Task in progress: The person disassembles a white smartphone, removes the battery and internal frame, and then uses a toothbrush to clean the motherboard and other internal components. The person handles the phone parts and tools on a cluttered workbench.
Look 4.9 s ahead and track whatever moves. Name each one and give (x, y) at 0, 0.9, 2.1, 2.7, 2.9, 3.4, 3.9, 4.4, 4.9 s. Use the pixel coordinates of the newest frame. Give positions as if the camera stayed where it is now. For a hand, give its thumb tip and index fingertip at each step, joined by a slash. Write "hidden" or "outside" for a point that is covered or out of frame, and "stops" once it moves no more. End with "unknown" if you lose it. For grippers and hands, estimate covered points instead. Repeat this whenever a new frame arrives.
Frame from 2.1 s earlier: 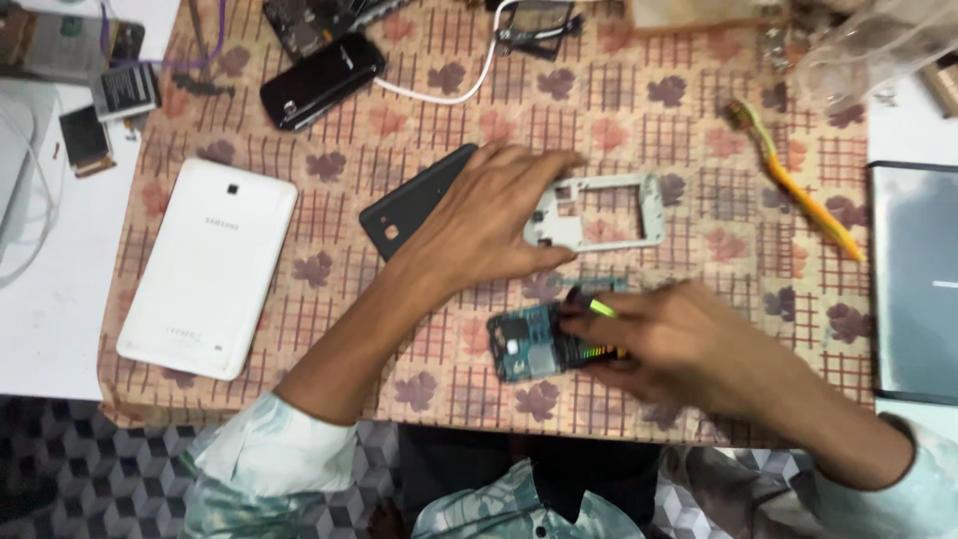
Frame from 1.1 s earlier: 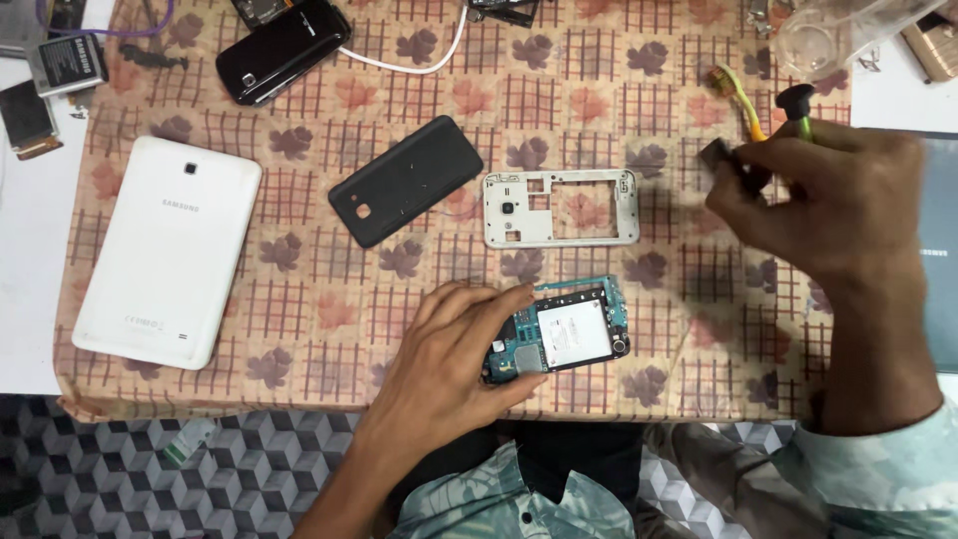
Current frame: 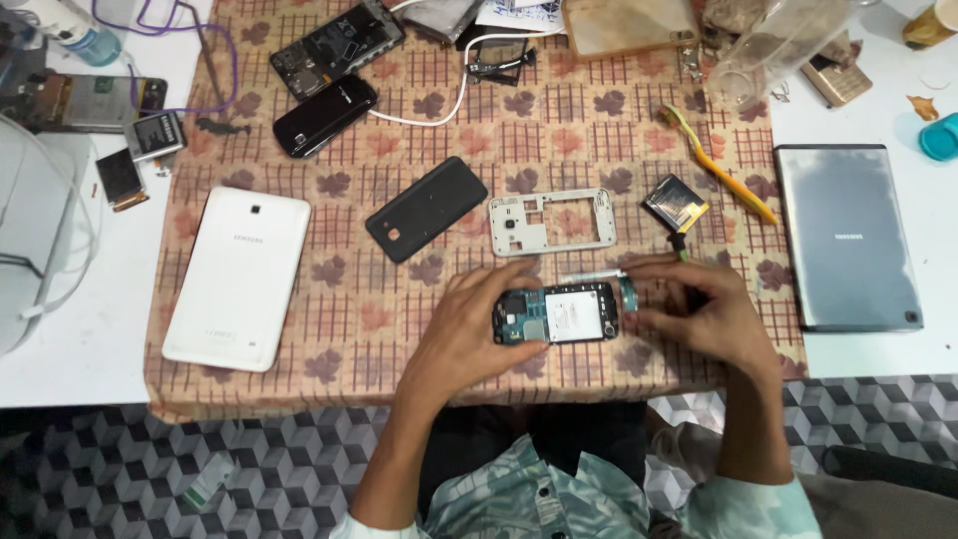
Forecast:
green and black screwdriver: (686, 273) (697, 271) (669, 241) stops
teal phone motherboard: (522, 316) (473, 317) (469, 268) (445, 277) (443, 271) (500, 276) (539, 289) (482, 312) (452, 289)
L-shaped teal circuit strip: (618, 283) (628, 258) stops
yellow-orange toothbrush: (717, 171) (717, 171) (734, 303) (682, 282) (687, 282) (658, 305) (660, 310) (594, 313) (507, 347)
left hand: (541, 350)/(529, 259) (494, 334)/(453, 248) (477, 294)/(446, 217) (399, 275)/(460, 233) (392, 275)/(461, 233) (485, 277)/(500, 234) (490, 283)/(501, 277) (402, 251)/(518, 226) (370, 252)/(468, 224)
right hand: (632, 322)/(628, 282) (696, 267)/(691, 214) (740, 298)/(716, 309) (684, 279)/(668, 302) (684, 281)/(668, 304) (624, 314)/(635, 292) (586, 306)/(580, 302) (534, 325)/(527, 322) (525, 355)/(501, 319)

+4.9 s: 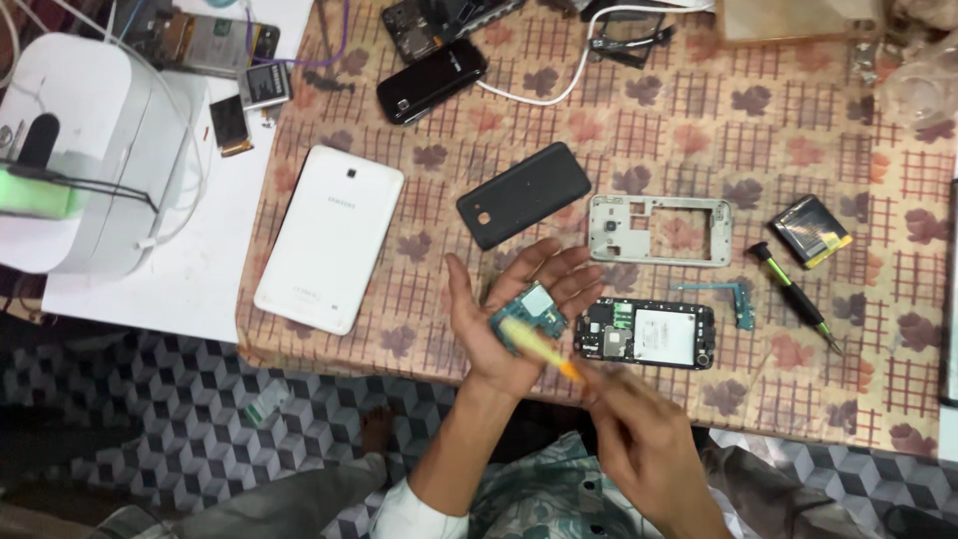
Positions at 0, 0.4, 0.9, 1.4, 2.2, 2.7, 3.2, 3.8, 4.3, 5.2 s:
teal phone motherboard: (528, 316) (538, 324) (536, 322) (552, 335) (572, 346) (575, 345) (567, 339) (583, 350) (580, 339) (570, 332)
yellow-orange toothbrush: (573, 371) (574, 394) (577, 417) (607, 382) (578, 409) (570, 414) (576, 442) (608, 389) (585, 423) (604, 401)
left hand: (448, 265)/(556, 250) (459, 257)/(590, 247) (460, 259)/(589, 239) (473, 266)/(624, 251) (477, 273)/(635, 249) (487, 265)/(637, 251) (479, 259)/(643, 235) (489, 267)/(661, 245) (476, 263)/(650, 240) (476, 262)/(650, 230)
right hand: (598, 401)/(578, 357) (595, 428)/(572, 389) (588, 435)/(569, 401) (616, 410)/(603, 384) (589, 434)/(587, 412) (583, 442)/(579, 409) (590, 446)/(579, 414) (617, 425)/(612, 391) (612, 432)/(606, 408) (613, 420)/(618, 391)

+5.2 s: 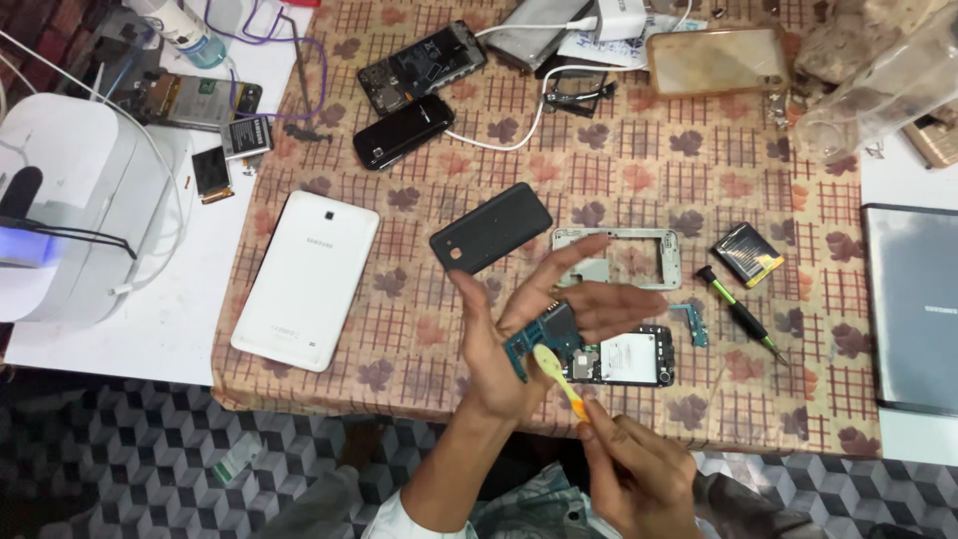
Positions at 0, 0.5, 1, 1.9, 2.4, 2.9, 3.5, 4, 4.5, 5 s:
teal phone motherboard: (543, 338) (561, 352) (558, 354) (553, 359) (554, 353) (551, 358) (543, 345) (540, 361) (511, 264) (515, 180)
yellow-orange toothbrush: (581, 410) (593, 393) (594, 396) (558, 438) (561, 423) (560, 435) (568, 421) (570, 425) (600, 281) (546, 226)
left hand: (457, 277)/(607, 246) (479, 285)/(621, 259) (489, 292)/(630, 266) (473, 289)/(614, 253) (467, 283)/(605, 255) (463, 289)/(597, 263) (458, 284)/(598, 251) (454, 292)/(592, 261) (440, 199)/(539, 175) (432, 112)/(568, 100)
right hand: (591, 431)/(593, 400) (599, 415)/(601, 387) (598, 424)/(599, 390) (576, 446)/(576, 420) (571, 449)/(567, 420) (574, 452)/(568, 421) (583, 432)/(575, 400) (590, 444)/(586, 415) (618, 301)/(602, 285) (573, 242)/(556, 219)

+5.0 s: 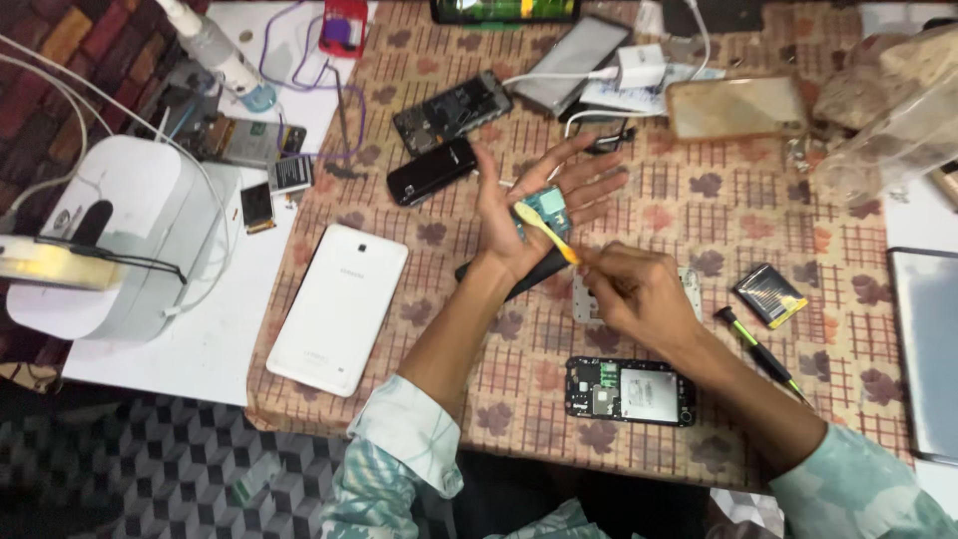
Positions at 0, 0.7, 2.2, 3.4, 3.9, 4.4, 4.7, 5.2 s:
yellow-orange toothbrush: (570, 256) (570, 269) (569, 288) (582, 260) (582, 267) (561, 288) (562, 282) (573, 267)
left hand: (468, 151)/(592, 142) (485, 152)/(603, 148) (524, 147)/(604, 139) (466, 153)/(590, 139) (452, 153)/(575, 129) (466, 153)/(585, 141) (466, 156)/(585, 136) (482, 164)/(600, 150)
right hand: (596, 272)/(580, 250) (600, 276)/(581, 275) (589, 296)/(574, 281) (593, 278)/(586, 258) (592, 281)/(584, 264) (575, 302)/(565, 285) (580, 296)/(567, 281) (588, 281)/(578, 260)

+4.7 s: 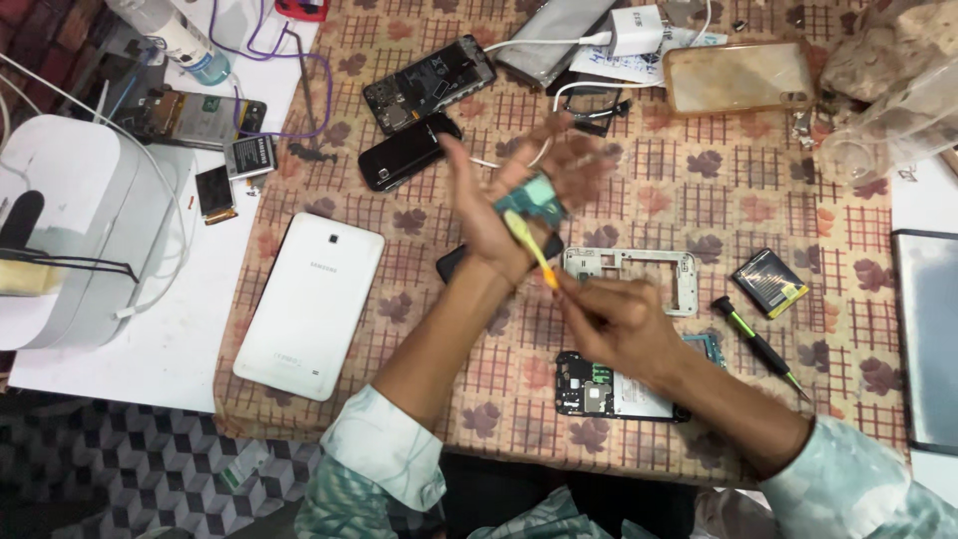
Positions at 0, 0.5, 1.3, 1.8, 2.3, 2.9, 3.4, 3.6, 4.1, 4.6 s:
teal phone motherboard: (528, 201) (544, 210) (525, 208) (519, 202) (506, 197) (538, 216) (518, 197) (547, 218) (517, 195) (546, 223)
yellow-orange toothbrush: (549, 277) (561, 260) (557, 247) (559, 252) (555, 261) (550, 269) (541, 281) (551, 277) (541, 275) (549, 260)
left hand: (441, 140)/(573, 117) (459, 149)/(590, 132) (425, 143)/(562, 119) (413, 144)/(546, 112) (408, 144)/(550, 112) (448, 154)/(590, 142) (416, 153)/(554, 117) (437, 154)/(578, 135) (415, 150)/(549, 118) (453, 163)/(586, 146)
right hand: (569, 292)/(555, 276) (577, 275)/(566, 253) (567, 269)/(556, 244) (572, 273)/(559, 249) (571, 282)/(559, 259) (565, 289)/(557, 268) (562, 301)/(548, 278) (560, 295)/(547, 273) (558, 296)/(546, 273) (565, 282)/(555, 258)

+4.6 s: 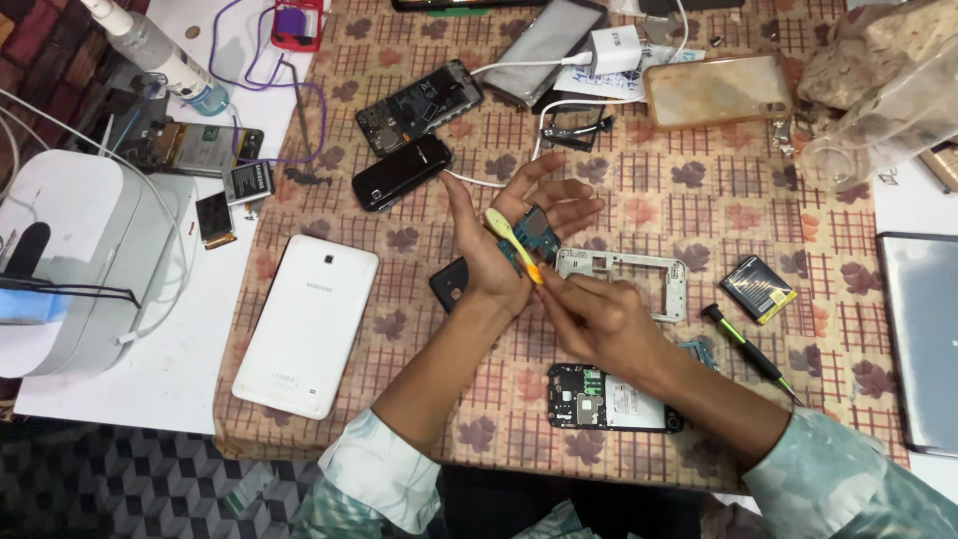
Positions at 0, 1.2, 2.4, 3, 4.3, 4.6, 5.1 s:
teal phone motherboard: (528, 238) (511, 227) (515, 239) (518, 233) (483, 214) (498, 214) (499, 224)
yellow-orange toothbrush: (534, 274) (546, 269) (557, 259) (543, 276) (528, 298) (531, 295) (554, 261)
left hand: (436, 184)/(564, 163) (414, 172)/(540, 156) (422, 172)/(551, 161) (428, 175)/(557, 161) (382, 165)/(513, 132) (400, 170)/(525, 144) (403, 168)/(547, 134)
right hand: (551, 295)/(540, 271) (559, 291)/(545, 273) (565, 288)/(553, 269) (559, 285)/(545, 270) (554, 304)/(540, 293) (554, 311)/(539, 289) (569, 281)/(558, 257)

